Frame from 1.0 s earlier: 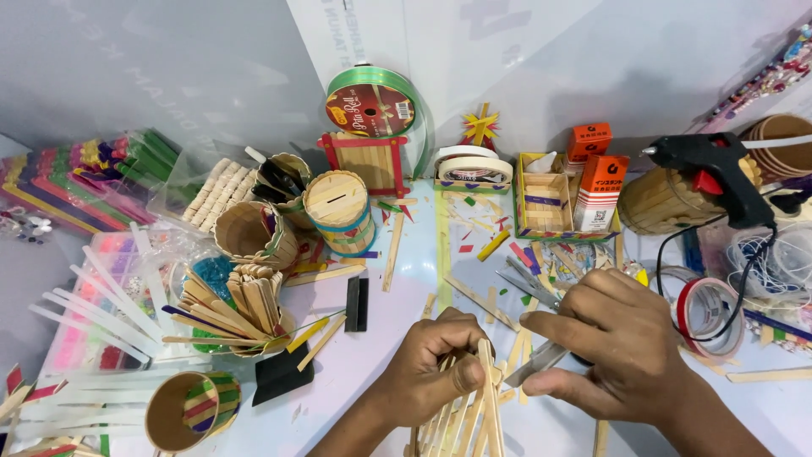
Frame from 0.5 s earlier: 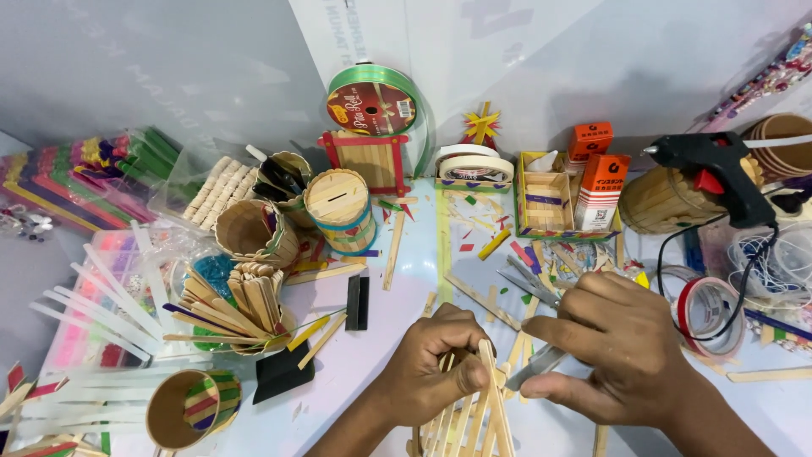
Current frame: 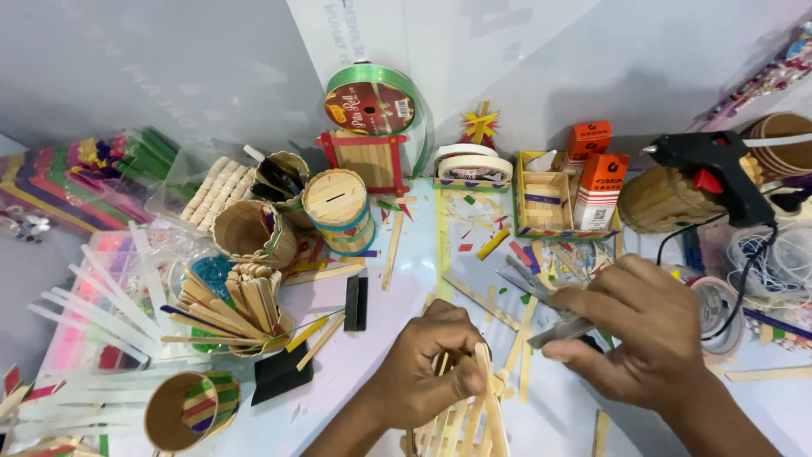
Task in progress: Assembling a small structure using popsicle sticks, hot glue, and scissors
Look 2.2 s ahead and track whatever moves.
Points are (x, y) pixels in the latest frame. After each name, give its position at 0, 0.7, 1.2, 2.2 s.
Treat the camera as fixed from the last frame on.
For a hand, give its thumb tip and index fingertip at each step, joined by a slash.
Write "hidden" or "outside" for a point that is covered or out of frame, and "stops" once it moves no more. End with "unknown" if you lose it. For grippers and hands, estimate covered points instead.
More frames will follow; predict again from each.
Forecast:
utility knife with gray blade: (568, 328) (540, 367) (560, 345) (567, 331)
right hand: (542, 350)/(554, 302) (516, 397)/(527, 337) (535, 366)/(540, 319) (544, 354)/(544, 306)

